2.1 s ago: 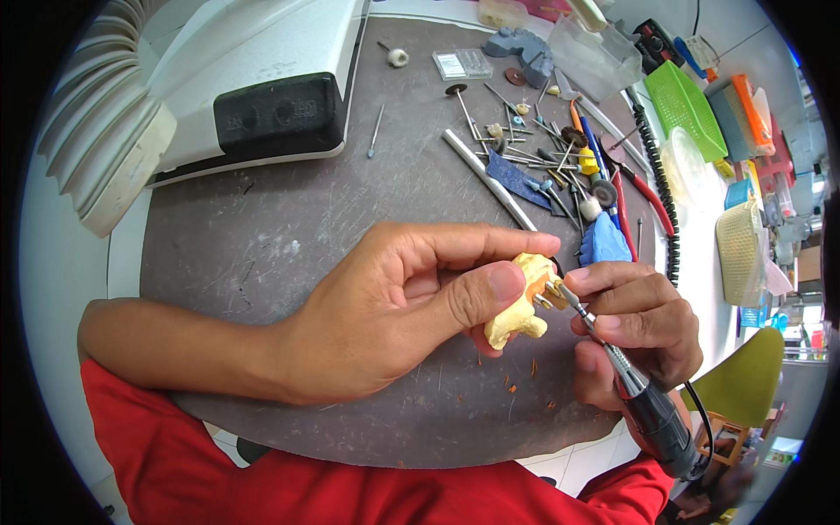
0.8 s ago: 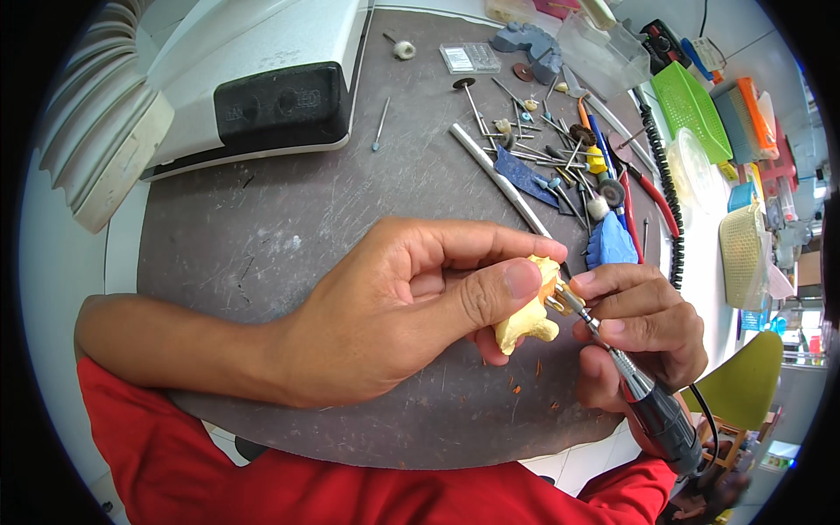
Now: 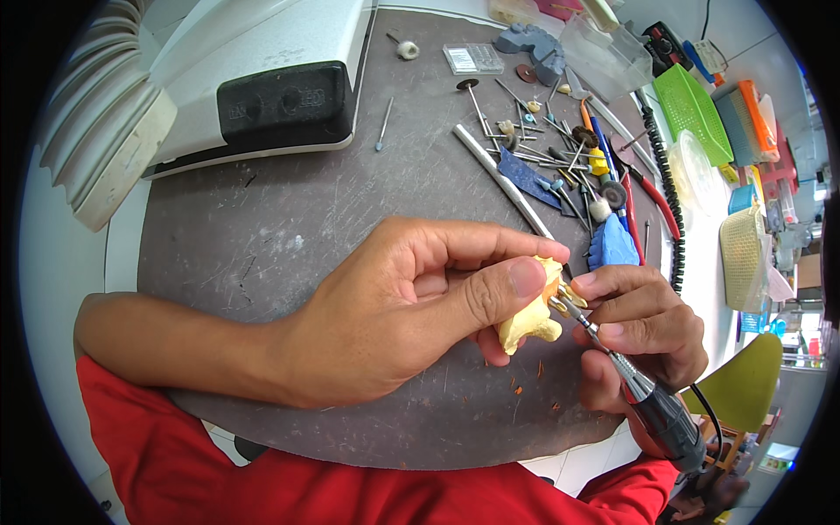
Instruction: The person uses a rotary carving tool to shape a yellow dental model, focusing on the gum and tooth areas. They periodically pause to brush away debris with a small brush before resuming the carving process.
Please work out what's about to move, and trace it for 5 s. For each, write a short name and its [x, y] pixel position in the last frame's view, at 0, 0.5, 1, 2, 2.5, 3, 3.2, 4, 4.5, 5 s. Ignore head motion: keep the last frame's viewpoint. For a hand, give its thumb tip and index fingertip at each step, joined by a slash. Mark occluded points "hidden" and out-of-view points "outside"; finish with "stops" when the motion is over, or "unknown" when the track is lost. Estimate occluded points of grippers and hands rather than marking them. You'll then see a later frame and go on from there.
yellow dental model: [535, 307] [535, 307] [529, 305] [529, 306] [535, 311] [542, 310] [545, 290] stops
black and silver rotary carving tool: [642, 391] [642, 390] [640, 384] [646, 390] [638, 392] [646, 390] [671, 370] [672, 387] [668, 381] [660, 379]
left hand: [535, 265]/[557, 260] [537, 267]/[556, 261] [527, 262]/[552, 260] [527, 257]/[556, 261] [533, 279]/[556, 259] [543, 291]/[560, 257] [541, 316]/[556, 234] [535, 354]/[566, 233] [534, 350]/[563, 232] [528, 347]/[564, 235]
right hand: [566, 350]/[604, 333] [566, 350]/[604, 333] [562, 345]/[602, 329] [564, 359]/[610, 337] [563, 352]/[604, 336] [576, 355]/[612, 333] [608, 337]/[644, 300] [604, 360]/[627, 332] [604, 359]/[624, 328] [590, 352]/[613, 323]

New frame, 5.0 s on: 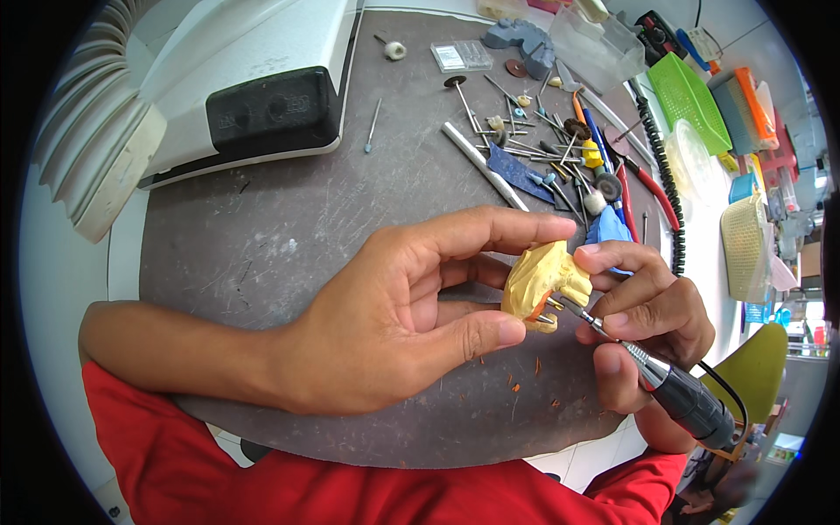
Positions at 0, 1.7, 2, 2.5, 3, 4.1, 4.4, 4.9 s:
right hand: [587, 349]/[608, 318] [593, 362]/[614, 327] [594, 360]/[614, 330] [604, 365]/[625, 333] [575, 357]/[604, 331] [579, 357]/[614, 333] [573, 356]/[607, 333] [574, 352]/[608, 329]

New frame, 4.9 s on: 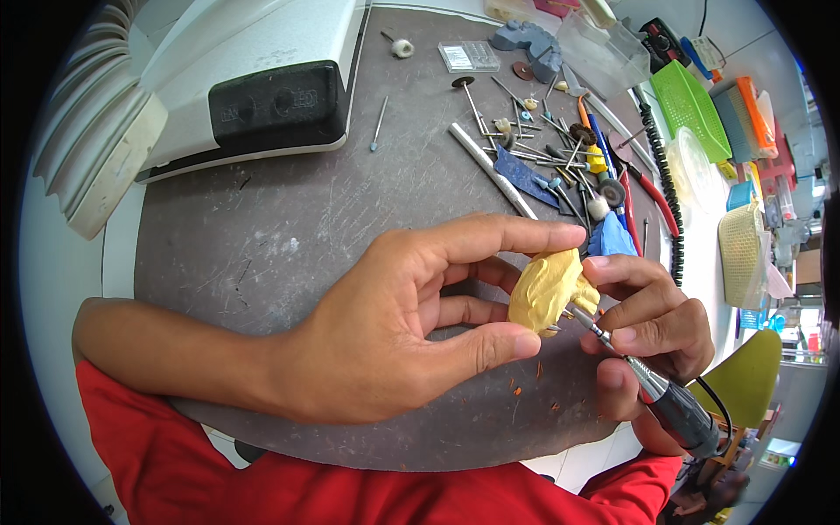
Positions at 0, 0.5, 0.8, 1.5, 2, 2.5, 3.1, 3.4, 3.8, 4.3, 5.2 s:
black and silver rotary carving tool: [654, 388] [661, 385] [665, 376] [666, 368] [664, 368] [664, 370] [661, 369] [667, 371] [651, 381] [651, 381] [651, 388]
left hand: [530, 360]/[563, 238] [542, 352]/[561, 243] [543, 340]/[560, 250] [542, 336]/[562, 254] [542, 336]/[562, 254] [545, 336]/[561, 253] [539, 339]/[558, 252] [531, 350]/[557, 232] [514, 347]/[558, 235] [521, 346]/[562, 231] [523, 355]/[563, 243]
right hand: [582, 359]/[616, 337] [600, 369]/[629, 336] [613, 364]/[638, 324] [610, 367]/[634, 322] [607, 355]/[627, 317] [608, 356]/[628, 317] [603, 358]/[625, 317] [614, 362]/[635, 329] [587, 369]/[613, 335] [585, 366]/[612, 331] [584, 375]/[611, 342]

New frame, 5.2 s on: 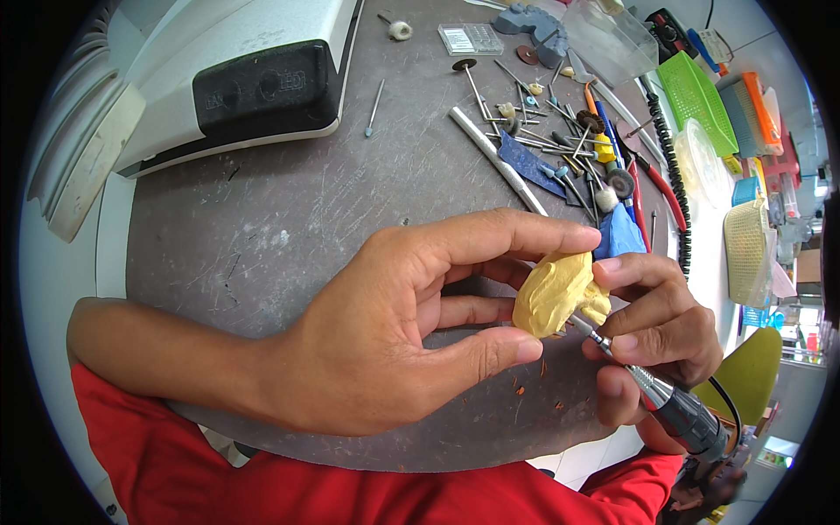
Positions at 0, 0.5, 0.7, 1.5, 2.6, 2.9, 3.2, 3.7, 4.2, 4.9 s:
yellow dental model: [558, 294] [561, 298] [562, 299] [561, 293] [530, 295] [534, 299] [531, 310] [526, 294] [543, 279] [536, 278]
black and silver rotary carving tool: [660, 394] [664, 398] [661, 403] [673, 395] [664, 359] [669, 358] [661, 356] [672, 341] [669, 353] [696, 366]
right hand: [591, 379]/[620, 345] [588, 369]/[621, 346] [586, 376]/[618, 352] [605, 380]/[635, 345] [564, 320]/[615, 296] [566, 325]/[618, 297] [563, 313]/[614, 294] [582, 313]/[619, 276] [564, 336]/[613, 290] [639, 319]/[633, 277]

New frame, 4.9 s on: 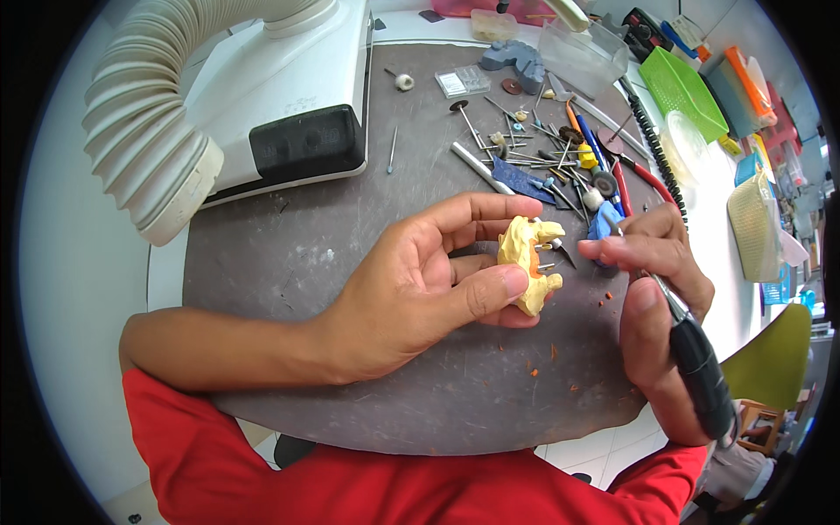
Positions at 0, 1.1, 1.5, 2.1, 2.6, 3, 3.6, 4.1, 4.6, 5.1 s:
yellow dental model: [526, 262] [529, 247] [530, 249] [529, 253] [539, 266] [545, 278] stops
black and silver rotary carving tool: [681, 323] [641, 311] [641, 311] [697, 270] [674, 280] [672, 280] [672, 307] stops
left hand: [525, 273]/[530, 208] [530, 283]/[520, 195] [528, 286]/[521, 194] [537, 277]/[535, 196] [548, 276]/[548, 210] [546, 287]/[550, 220] [546, 315]/[559, 211] [545, 310]/[560, 222] unknown
right hand: [619, 288]/[609, 254] [559, 281]/[585, 244] [559, 285]/[585, 248] [648, 244]/[637, 235] [616, 260]/[626, 250] [616, 275]/[625, 265] [625, 306]/[632, 279] [617, 315]/[629, 283] stops

